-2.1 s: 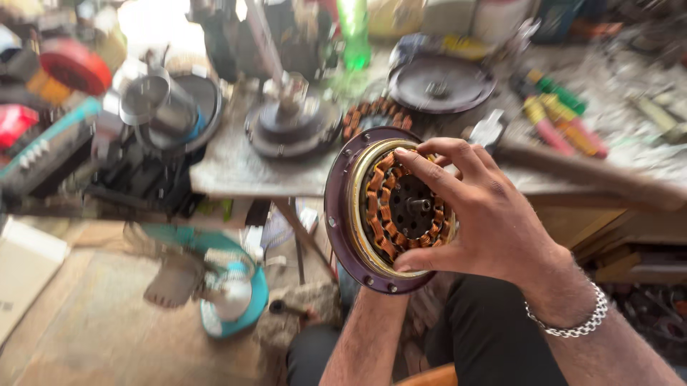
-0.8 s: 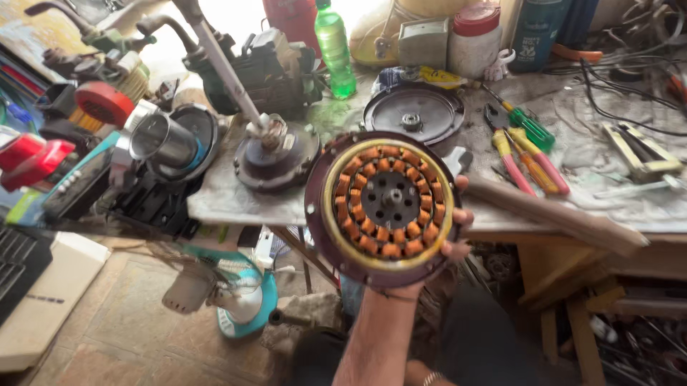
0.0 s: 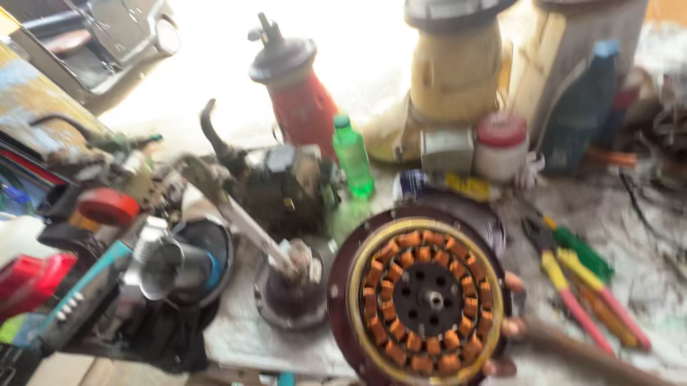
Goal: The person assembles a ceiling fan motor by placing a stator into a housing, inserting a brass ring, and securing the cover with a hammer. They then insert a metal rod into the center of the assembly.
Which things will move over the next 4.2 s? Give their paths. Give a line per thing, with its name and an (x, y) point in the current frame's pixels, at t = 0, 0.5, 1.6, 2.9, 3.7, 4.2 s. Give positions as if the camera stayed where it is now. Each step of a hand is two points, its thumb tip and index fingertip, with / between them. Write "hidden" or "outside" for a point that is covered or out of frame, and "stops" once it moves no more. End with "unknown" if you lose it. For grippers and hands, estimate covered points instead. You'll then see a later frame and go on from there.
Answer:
maroon motor housing with copper stator and brass ring: (419, 300) (381, 205) (361, 240) (411, 215) (389, 228) (390, 228)
maroon motor cover with gold trim: (467, 214) (467, 214) (467, 214) (467, 214) (467, 214) (458, 136)
wooden-handled hammer: (569, 352) (569, 352) (522, 232) (609, 147) (603, 157) (603, 157)
pliers with pink and yellow handles: (572, 284) (572, 284) (572, 284) (594, 110) (601, 116) (601, 116)
left hand: (369, 187)/(429, 177) (364, 196)/(429, 189) (338, 223)/(399, 195) (396, 198)/(449, 185) (372, 215)/(420, 183) (366, 210)/(420, 178)
right hand: (401, 233)/(410, 230) (469, 257)/(474, 245) (490, 246)/(500, 204) (522, 179)/(542, 127) (486, 146)/(500, 143) (506, 137)/(540, 99)

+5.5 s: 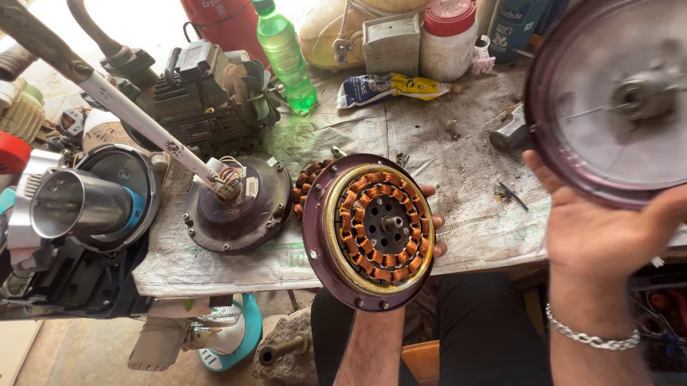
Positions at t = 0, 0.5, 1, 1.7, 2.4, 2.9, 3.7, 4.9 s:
maroon motor housing with copper stator and brass ring: (368, 232) (392, 219) (378, 224) (412, 232) (443, 212) (448, 210) (444, 215) (387, 234)
maroon motor cover with gold trim: (623, 99) (446, 202) (424, 215) (448, 225) (479, 190) (494, 185) (489, 195) (459, 224)
left hand: (347, 222)/(396, 185) (381, 205)/(413, 174) (386, 210)/(417, 187) (382, 211)/(432, 193) (385, 206)/(396, 161) (392, 199)/(396, 154) (389, 200)/(406, 160) (422, 207)/(472, 181)
right hand: (679, 193)/(635, 114) (462, 279)/(486, 202) (432, 299)/(454, 211) (462, 320)/(476, 207) (545, 248)/(491, 195) (555, 254)/(510, 235) (536, 282)/(500, 172) (493, 313)/(461, 203)

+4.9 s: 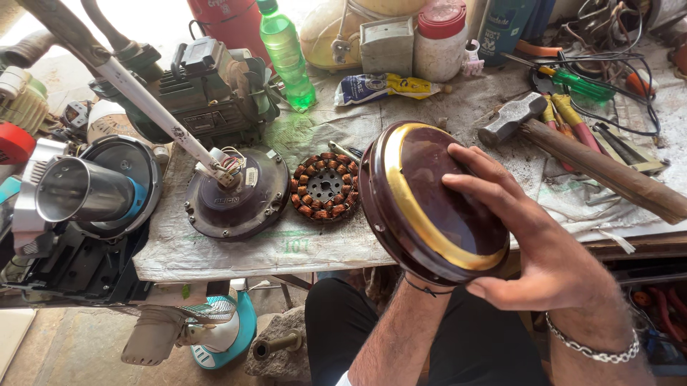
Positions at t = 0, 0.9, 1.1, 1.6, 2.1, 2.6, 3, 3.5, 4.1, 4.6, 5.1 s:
maroon motor housing with copper stator and brass ring: (378, 220) (352, 225) (353, 228) (351, 222) (346, 210) (325, 195) (318, 212) (319, 218) (331, 217) (335, 214) (338, 213)
maroon motor cover with gold trim: (442, 200) (419, 194) (417, 196) (418, 193) (412, 183) (390, 167) (383, 184) (385, 190) (397, 192) stops
wooden-handled hammer: (571, 153) (565, 145) (568, 107) (566, 85) (622, 103) (551, 134) (553, 145) (587, 137) (508, 159) (502, 181) (527, 126)
left hand: (411, 193)/(458, 168) (398, 177)/(450, 160) (394, 177)/(451, 155) (411, 180)/(456, 166) (397, 164)/(442, 147) (361, 167)/(404, 145) (362, 172)/(408, 150) (370, 173)/(419, 154) (375, 176)/(423, 156) (367, 178)/(414, 155) (374, 177)/(417, 161)
right hand: (474, 284)/(445, 182) (522, 142)/(548, 125) (538, 114)/(552, 89) outside/(633, 53) (583, 104)/(572, 102) (518, 152)/(522, 164) (539, 162)/(509, 155) (554, 164)/(522, 156) (486, 181)/(501, 179) (491, 194)/(494, 185) (497, 136)/(524, 132)

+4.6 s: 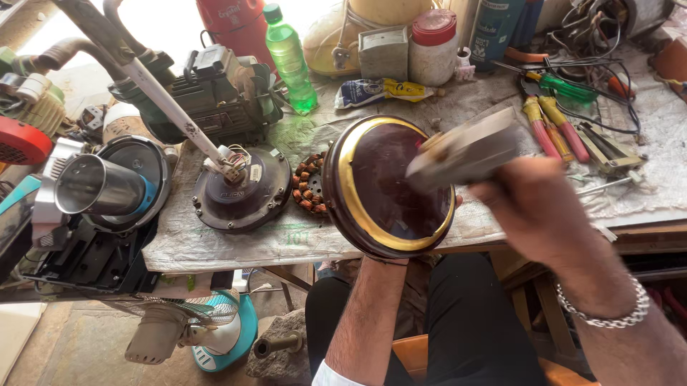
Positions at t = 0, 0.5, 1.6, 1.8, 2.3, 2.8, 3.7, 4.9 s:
maroon motor housing with copper stator and brass ring: (335, 207) (338, 207) (347, 209) (347, 208) (344, 213) (349, 208) hidden hidden
wooden-handled hammer: (481, 172) (510, 128) (536, 158) stops
left hand: (364, 174)/(406, 153) (370, 174)/(410, 159) (371, 188)/(395, 163) stops
right hand: (471, 183)/(476, 177) (483, 138)/(508, 134) (383, 263)/(398, 151) (383, 265)/(398, 151) (392, 285)/(399, 156) (388, 259)/(404, 153) (402, 280)/(397, 195) (418, 230)/(404, 183)

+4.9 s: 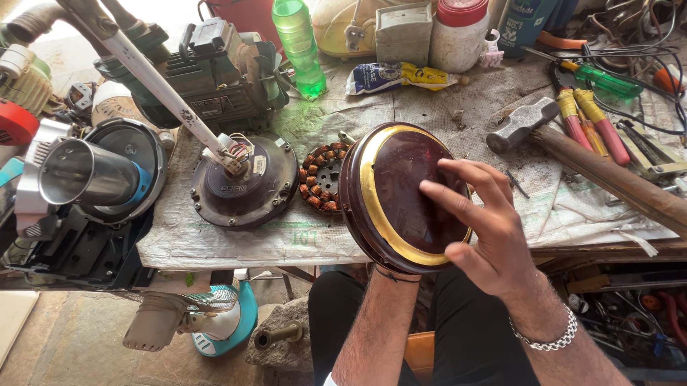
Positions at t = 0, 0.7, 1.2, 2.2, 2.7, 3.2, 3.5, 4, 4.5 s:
maroon motor housing with copper stator and brass ring: hidden (351, 217) (351, 218) (433, 203) (432, 207) (421, 208) (415, 203) (429, 200) (430, 202)
maroon motor cover with gold trim: (411, 196) (411, 196) (411, 197) (473, 190) (471, 195) (452, 190) (449, 187) (463, 184) (465, 183)
right hand: (454, 250)/(431, 187) (459, 232)/(440, 175) (450, 244)/(437, 186) (522, 252)/(480, 157) (559, 242)/(470, 154) (546, 217)/(488, 155) (521, 221)/(463, 151) (534, 268)/(462, 148) (508, 265)/(468, 148)

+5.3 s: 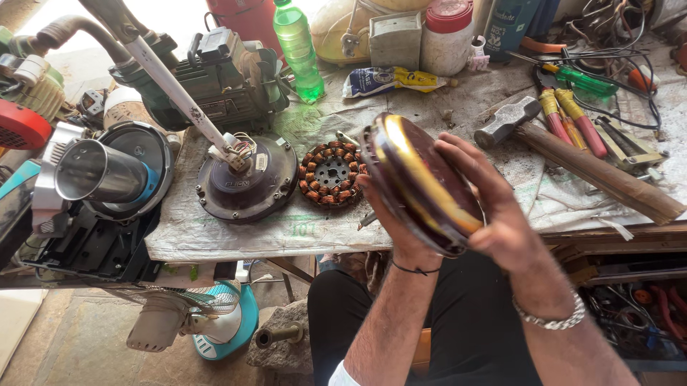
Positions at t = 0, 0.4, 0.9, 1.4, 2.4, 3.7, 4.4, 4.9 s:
maroon motor housing with copper stator and brass ring: (399, 198) hidden hidden hidden hidden hidden (331, 193) (330, 195)
maroon motor cover with gold trim: (432, 178) hidden hidden hidden hidden hidden (389, 171) (390, 177)
wooden-handled hammer: (561, 154) (555, 146) (514, 128) (496, 156) (480, 170) (623, 141) (623, 143) (532, 146)
right hand: (475, 224)/(448, 148) (525, 157)/(558, 126) (513, 143)/(514, 135) (481, 178)/(495, 156) (478, 196)/(487, 164) (520, 190)/(525, 163) (505, 208)/(508, 180) (513, 162)/(525, 137)

